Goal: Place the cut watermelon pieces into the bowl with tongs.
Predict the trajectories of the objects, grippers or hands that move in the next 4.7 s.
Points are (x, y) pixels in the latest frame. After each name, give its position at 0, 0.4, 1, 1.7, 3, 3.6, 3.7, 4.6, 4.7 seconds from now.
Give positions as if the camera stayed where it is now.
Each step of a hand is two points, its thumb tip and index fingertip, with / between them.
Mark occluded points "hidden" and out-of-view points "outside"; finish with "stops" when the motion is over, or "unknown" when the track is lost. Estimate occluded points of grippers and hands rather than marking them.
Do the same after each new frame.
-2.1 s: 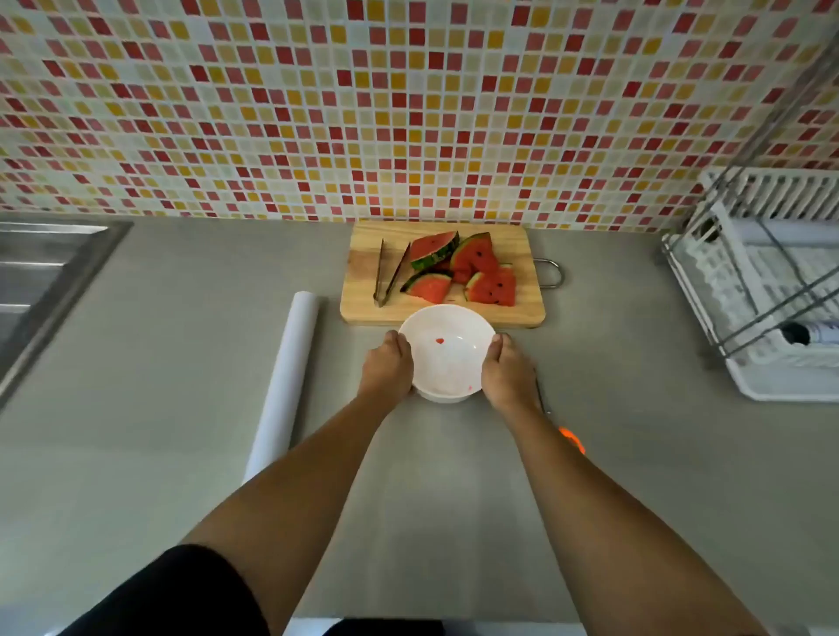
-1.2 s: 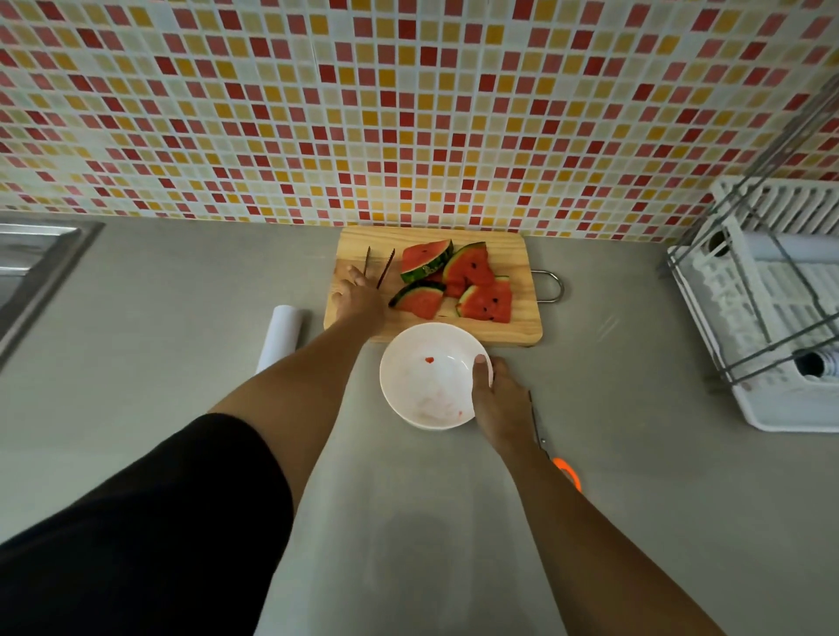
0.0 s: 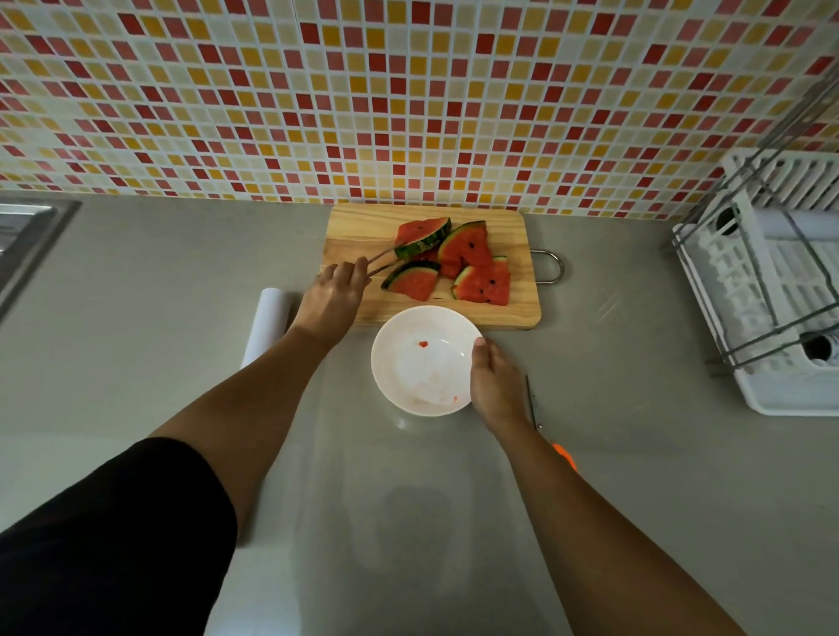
metal tongs: (381, 261) (382, 239) (346, 319) (379, 287) (377, 273) (374, 333) (370, 320) (433, 282) (434, 279)
watermelon slice: (422, 236) (422, 224) (428, 329) (427, 372) (427, 372) hidden hidden hidden hidden
watermelon slice: (467, 244) (467, 244) (467, 244) (467, 244) (456, 274) (435, 388) (447, 363) stops
left hand: (353, 285)/(350, 264) (358, 255)/(353, 242) (316, 326)/(329, 318) (352, 278)/(344, 284) (343, 274)/(349, 290) (354, 306)/(343, 309) (353, 290)/(338, 294) (414, 284)/(401, 294) (412, 282)/(401, 293)

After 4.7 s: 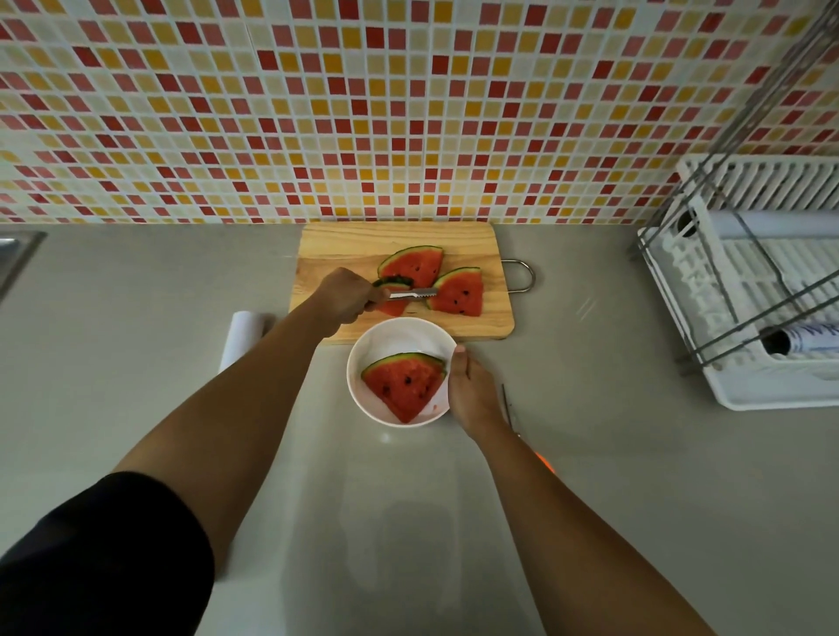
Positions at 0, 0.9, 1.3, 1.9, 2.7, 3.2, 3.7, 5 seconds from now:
metal tongs: (405, 294) (332, 309) (345, 356) (328, 287) (355, 309) (325, 311) (350, 341) (341, 336)
watermelon slice: (458, 292) (405, 329) (404, 391) stops
small dark-rind watermelon slice: (393, 296) (393, 296) (393, 296) (393, 296) (401, 303) (384, 327) (393, 349) (395, 346)
left hand: (384, 299)/(373, 310) (296, 306)/(305, 316) (320, 340)/(324, 344) (302, 288)/(301, 296) (333, 307)/(329, 320) (298, 306)/(310, 299) (336, 343)/(346, 325) (323, 338)/(336, 316)

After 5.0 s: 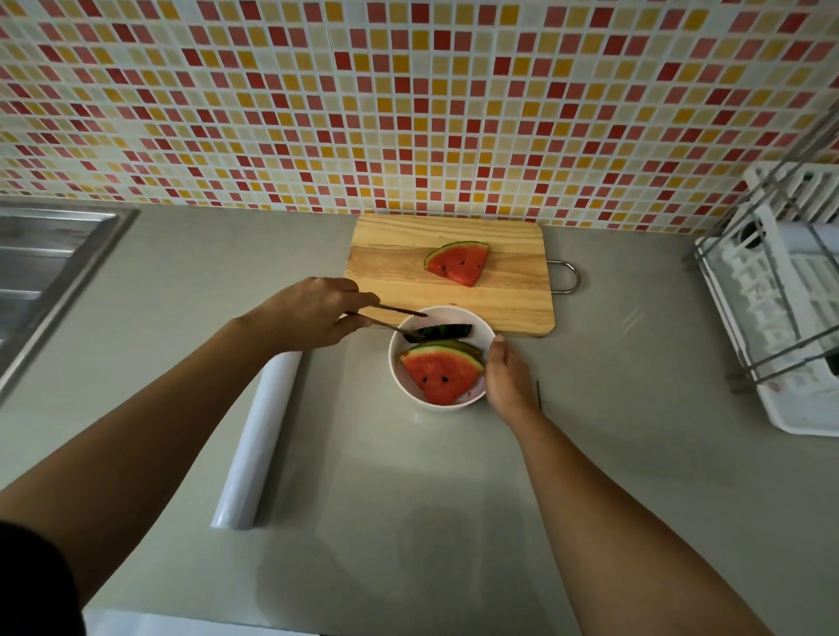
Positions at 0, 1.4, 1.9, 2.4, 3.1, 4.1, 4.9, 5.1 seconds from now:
metal tongs: (387, 316) (411, 268) (419, 258) (416, 280) (423, 273) (408, 271) (383, 268) (383, 270)
watermelon slice: (459, 262) (464, 264) (466, 267) (467, 265) (467, 263) (469, 269) (442, 266) (441, 266)
left hand: (370, 316)/(384, 298) (390, 270)/(384, 272) (399, 268)/(398, 264) (409, 293)/(404, 273) (413, 275)/(412, 271) (393, 268)/(391, 275) (364, 264)/(359, 273) (363, 266)/(358, 276)

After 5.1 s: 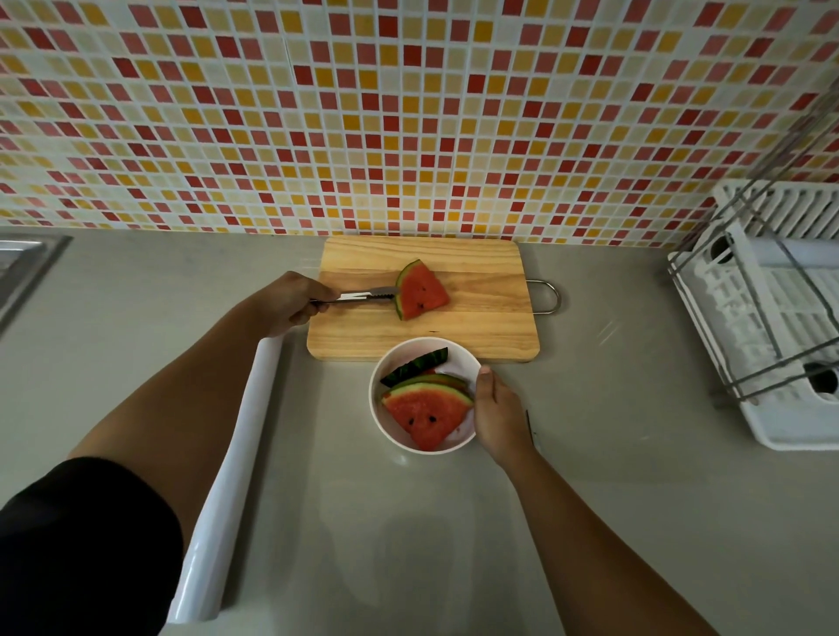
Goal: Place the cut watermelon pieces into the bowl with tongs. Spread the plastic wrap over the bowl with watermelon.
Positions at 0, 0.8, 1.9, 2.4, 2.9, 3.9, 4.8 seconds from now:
metal tongs: (355, 296) (368, 355) (350, 279) (357, 281) (357, 281) (357, 281) hidden
white bowl: (426, 395) (427, 395) (427, 395) (427, 395) (427, 447) (427, 444) (428, 473)
watermelon slice: (418, 291) (427, 397) (439, 452) stops
roll of plastic wrap: (239, 463) (239, 463) (239, 463) (239, 463) (239, 463) (258, 464) (425, 340)
left hand: (334, 295)/(330, 307) (345, 330)/(344, 340) (349, 299)/(336, 301) (352, 293)/(354, 308) (353, 403)/(412, 412) (274, 407)/(255, 437) (429, 273)/(421, 236)
right hand: (487, 366)/(466, 377) (482, 365)/(462, 372) (487, 366)/(464, 387) (485, 366)/(464, 387) (490, 409)/(479, 442) (486, 402)/(472, 402) (461, 224)/(465, 215)

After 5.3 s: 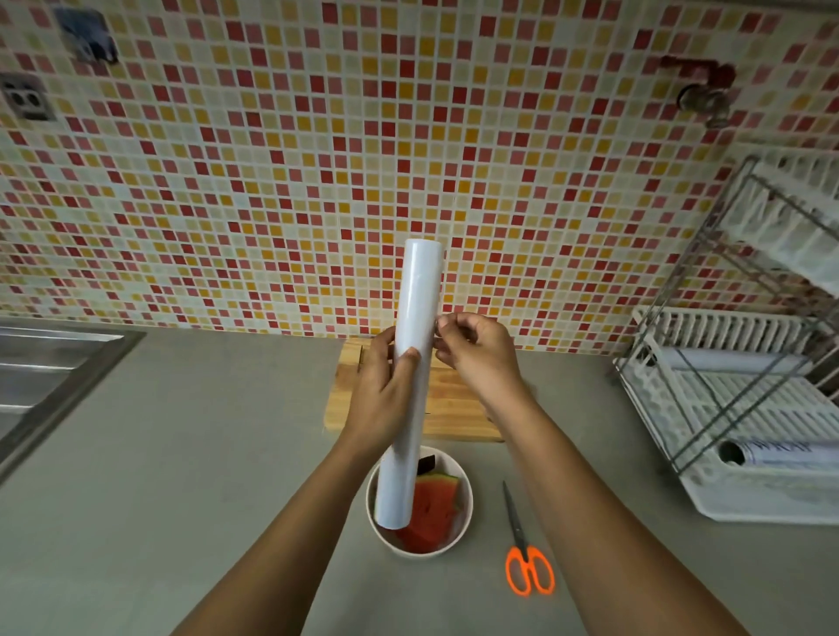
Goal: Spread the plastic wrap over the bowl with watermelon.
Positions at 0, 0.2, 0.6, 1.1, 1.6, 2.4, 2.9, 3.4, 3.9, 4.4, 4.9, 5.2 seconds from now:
roll of plastic wrap: (409, 383) (401, 391) (392, 394) (400, 387) (388, 387) (379, 393) (376, 398) (363, 359) (364, 317) (374, 335) (359, 319) (354, 313)
left hand: (415, 344)/(409, 325) (408, 326)/(404, 317) (392, 336)/(397, 316) (358, 323)/(382, 353) (412, 347)/(395, 321) (399, 354)/(384, 327) (384, 355)/(385, 334) (368, 323)/(366, 308) (364, 282)/(363, 269) (376, 298)/(375, 284) (364, 288)/(361, 272) (360, 282)/(359, 265)
right hand: (440, 315)/(432, 324) (436, 314)/(427, 320) (422, 300)/(423, 293) (447, 285)/(437, 292) (429, 283)/(430, 290) (434, 262)/(429, 267) (445, 250)/(438, 254) (409, 324)/(408, 329) (424, 323)/(424, 332) (409, 320)/(406, 324) (396, 338)/(397, 344) (378, 355)/(389, 360)

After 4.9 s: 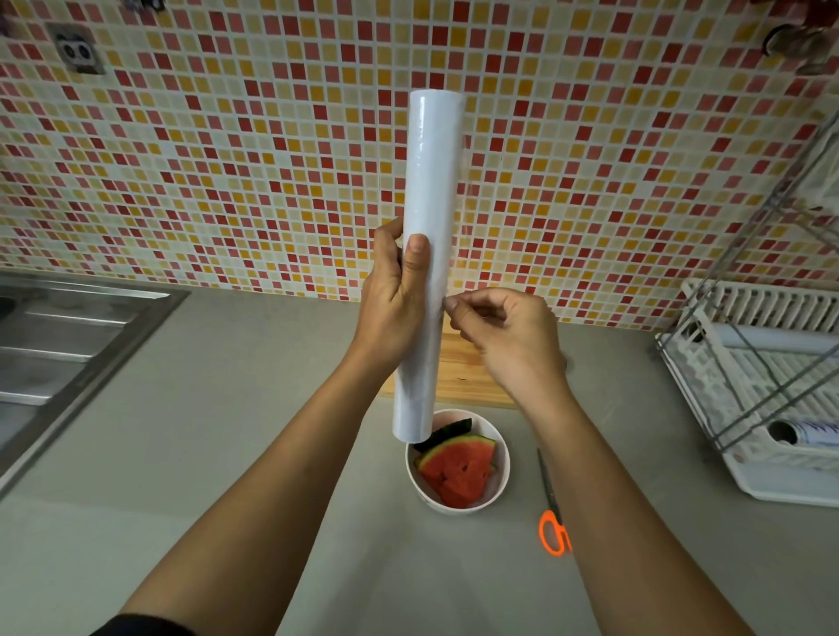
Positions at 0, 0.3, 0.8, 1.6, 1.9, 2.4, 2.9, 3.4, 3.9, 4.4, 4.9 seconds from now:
roll of plastic wrap: (425, 269) (421, 261) (423, 246) (414, 230) (415, 233) (434, 217) (441, 207) (425, 199) (397, 189) (401, 190) (412, 192)
left hand: (421, 242)/(415, 227) (416, 236)/(413, 220) (414, 219)/(409, 208) (401, 203)/(398, 196) (403, 206)/(404, 207) (446, 245)/(420, 239) (443, 251)/(425, 223) (425, 244)/(412, 224) (396, 223)/(404, 223) (401, 219)/(418, 223) (415, 227)/(423, 227)
right hand: (450, 295)/(450, 301) (432, 311)/(442, 317) (432, 334)/(442, 339) (431, 329)/(436, 334) (443, 326)/(441, 329) (464, 311)/(461, 316) (457, 307)/(458, 313) (450, 315)/(453, 324) (462, 313)/(453, 329) (451, 305)/(449, 293) (426, 326)/(445, 304)

